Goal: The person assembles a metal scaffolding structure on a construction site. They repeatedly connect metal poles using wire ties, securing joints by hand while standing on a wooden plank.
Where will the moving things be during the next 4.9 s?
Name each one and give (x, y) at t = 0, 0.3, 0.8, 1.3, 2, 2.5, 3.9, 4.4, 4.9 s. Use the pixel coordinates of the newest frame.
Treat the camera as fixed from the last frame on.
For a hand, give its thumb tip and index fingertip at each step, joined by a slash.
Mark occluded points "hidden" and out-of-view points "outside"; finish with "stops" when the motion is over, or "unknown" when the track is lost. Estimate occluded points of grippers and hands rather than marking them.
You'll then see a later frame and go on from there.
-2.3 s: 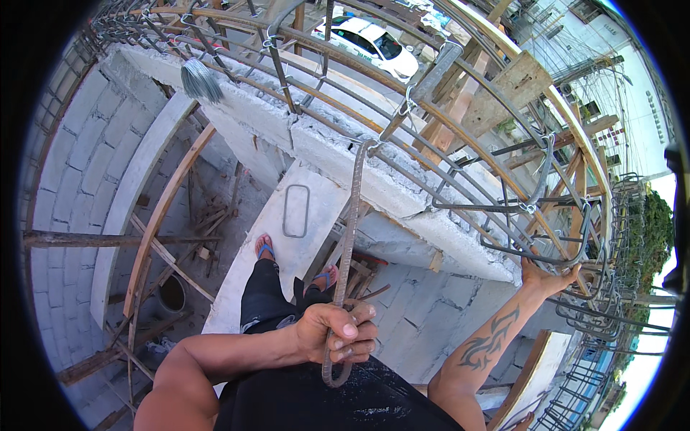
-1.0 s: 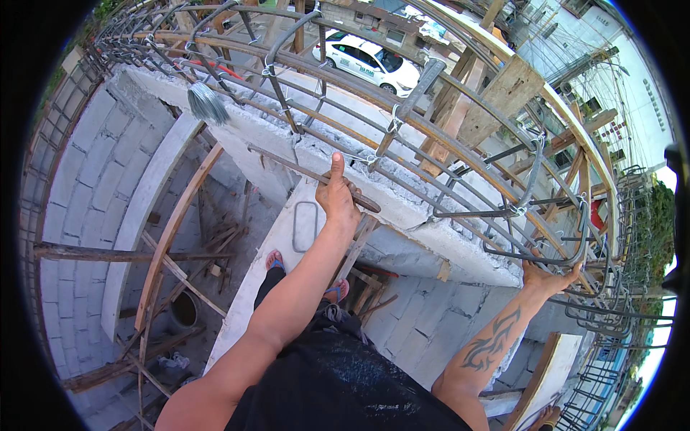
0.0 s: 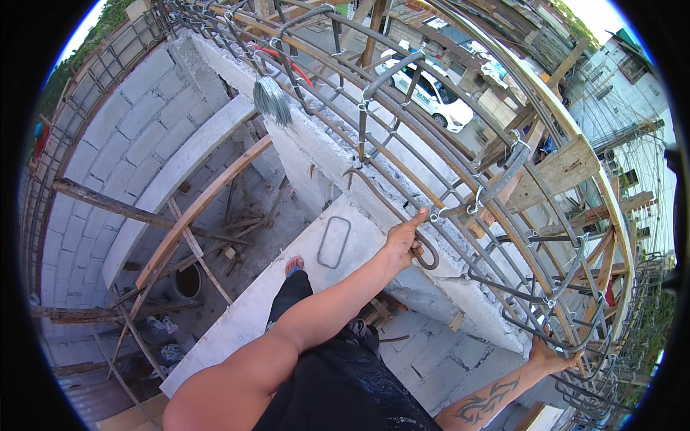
hooked rebar tying tool with loop handle: (392, 210) (338, 242) (324, 241) (321, 233) (370, 278) (370, 275) (340, 257) (372, 266) (403, 285)
short piece of silver tie wire: hidden hidden hidden hidden hidden hidden (329, 313) (352, 311) (366, 307)
left hand: (423, 208)/(418, 227) (358, 245)/(348, 257) (345, 255)/(347, 261) (324, 242)/(326, 250) (274, 93)/(270, 95) (277, 93)/(276, 97) (328, 323)/(341, 302) (350, 308)/(337, 290) (361, 304)/(349, 288)
right hand: (586, 348)/(576, 333) (575, 355)/(557, 334) (413, 296)/(424, 283) (327, 278)/(328, 262) (359, 316)/(366, 304) (353, 318)/(370, 305) (340, 322)/(347, 314) (371, 323)/(375, 325) (384, 325)/(379, 324)

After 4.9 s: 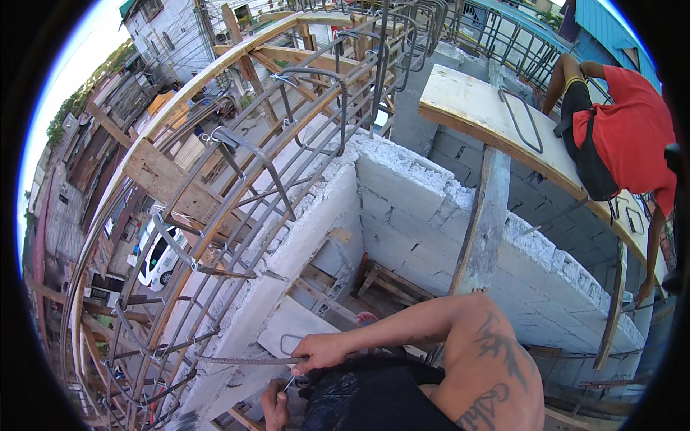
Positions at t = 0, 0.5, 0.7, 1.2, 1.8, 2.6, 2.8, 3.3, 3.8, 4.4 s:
hooked rebar tying tool with loop handle: (259, 361) (286, 356) (286, 361) (263, 369) (244, 405) (252, 377) (253, 384) (277, 380) (241, 362) (363, 238)
short piece of silver tie wire: (289, 384) (305, 373) (300, 377) (288, 385) (270, 388) (273, 371) (278, 372) (289, 375) (303, 379) (156, 230)
left hand: (281, 394)/(287, 387) (303, 377)/(283, 378) (302, 376)/(283, 382) (276, 381)/(269, 388) (268, 389)/(259, 398) (264, 368)/(250, 375) (270, 372)/(253, 376) (296, 369)/(285, 377) (272, 351)/(297, 351) (170, 246)/(175, 251)
right hand: (295, 375)/(307, 367) (318, 366)/(321, 349) (323, 368)/(326, 353) (305, 377)/(304, 361) (293, 397)/(292, 385) (296, 384)/(298, 372) (302, 395)/(302, 381) (320, 384)/(325, 372) (306, 381)/(299, 364) (361, 272)/(351, 267)

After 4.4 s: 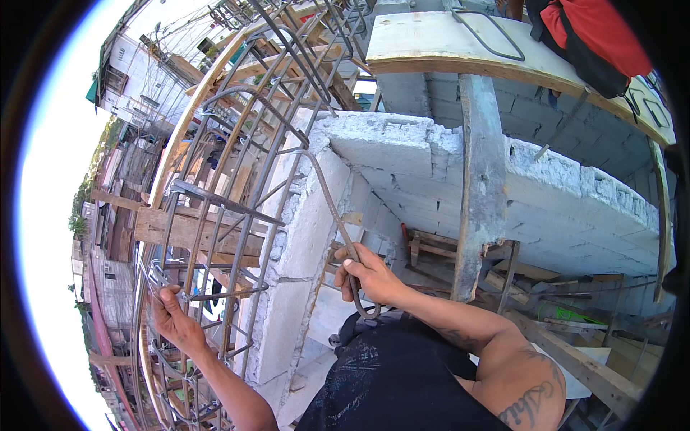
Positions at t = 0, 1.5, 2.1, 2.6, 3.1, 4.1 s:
hooked rebar tying tool with loop handle: (339, 224) (318, 219) (337, 201) (315, 192) (278, 191) (280, 131)
short piece of silver tie wire: (152, 280) (297, 293) (262, 225) (271, 217) (287, 195) (262, 205)
left hand: (163, 288)/(174, 290) (272, 275)/(284, 271) (261, 221)/(265, 222) (270, 218)/(276, 217) (273, 203)/(280, 192) (248, 189)/(262, 172)
right hand: (345, 260)/(337, 257) (325, 253)/(332, 243) (374, 233)/(382, 228) (370, 194)/(370, 178) (322, 224)/(336, 192) (323, 125)/(325, 105)

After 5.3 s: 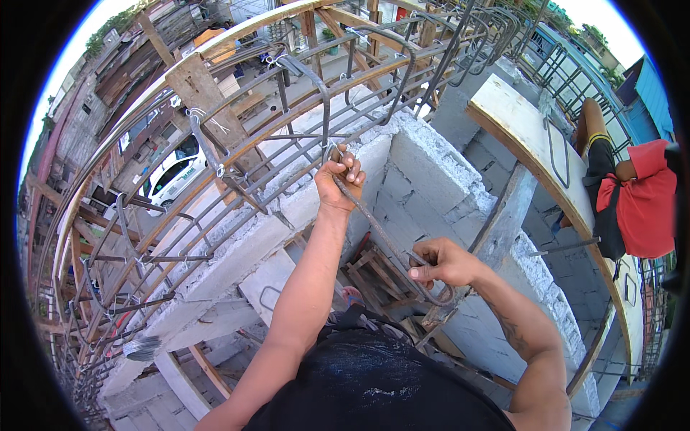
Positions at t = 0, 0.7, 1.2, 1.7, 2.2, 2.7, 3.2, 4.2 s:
hooked rebar tying tool with loop handle: (379, 231) (360, 236) (388, 198) (383, 200) (379, 203) (384, 199) (388, 203) (366, 190)
short piece of silver tie wire: (334, 149) (338, 155) (312, 142) (337, 152) (332, 148) (339, 145) (331, 143) (331, 142)
left hand: (339, 166)/(342, 147) (340, 163)/(346, 153) (291, 105)/(271, 103) (292, 90)/(299, 136) (301, 110)/(302, 142) (297, 110)/(303, 143) (295, 120)/(305, 145) (286, 123)/(305, 144)
right hand: (412, 271)/(412, 266) (373, 293)/(375, 287) (415, 254)/(421, 243) (413, 257)/(413, 245) (406, 262)/(406, 250) (420, 259)/(413, 250) (404, 254)/(403, 251) (373, 236)/(371, 228)

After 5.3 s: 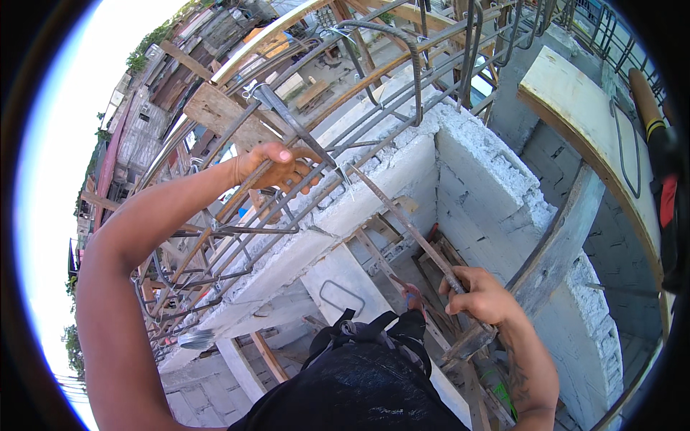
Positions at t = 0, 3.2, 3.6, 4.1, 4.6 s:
hooked rebar tying tool with loop handle: (415, 235) (382, 224) (412, 177) (410, 186) (430, 144)
left hand: (287, 159)/(323, 164) (291, 159)/(325, 166) (295, 152)/(326, 165) (299, 153)/(329, 164) (303, 155)/(330, 166)
right hand: (450, 309)/(446, 297) (404, 272)/(409, 266) (453, 211)/(460, 203) (443, 220)/(450, 216) (507, 165)/(508, 149)

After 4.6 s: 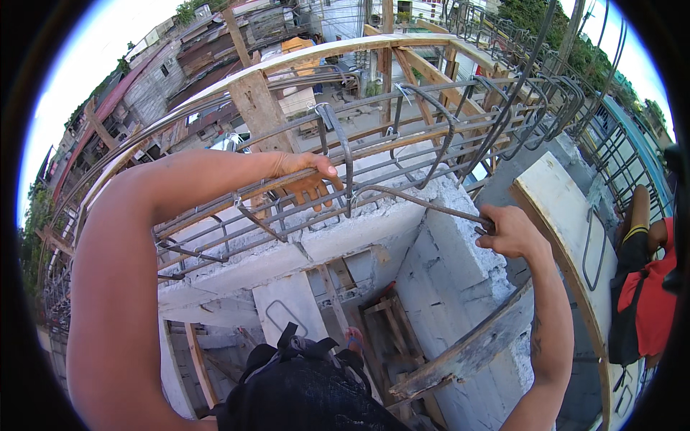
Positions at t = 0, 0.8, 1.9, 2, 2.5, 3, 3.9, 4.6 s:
hooked rebar tying tool with loop handle: (431, 206) (428, 241) (427, 247) (424, 240) (408, 260) (404, 264) (469, 274) (494, 272)
left hand: (331, 177)/(341, 195) (337, 173)/(339, 194) (357, 205)/(361, 213) (363, 204)/(372, 214) (369, 218)/(358, 219) (367, 215)/(358, 206) (371, 206)/(351, 198) (360, 190)/(342, 199)
right hand: (487, 240)/(492, 227) (458, 294)/(458, 298) (447, 323)/(456, 302) (451, 321)/(459, 300) (418, 329)/(434, 330) (430, 318)/(438, 302) (474, 323)/(484, 316) (490, 323)/(499, 319)

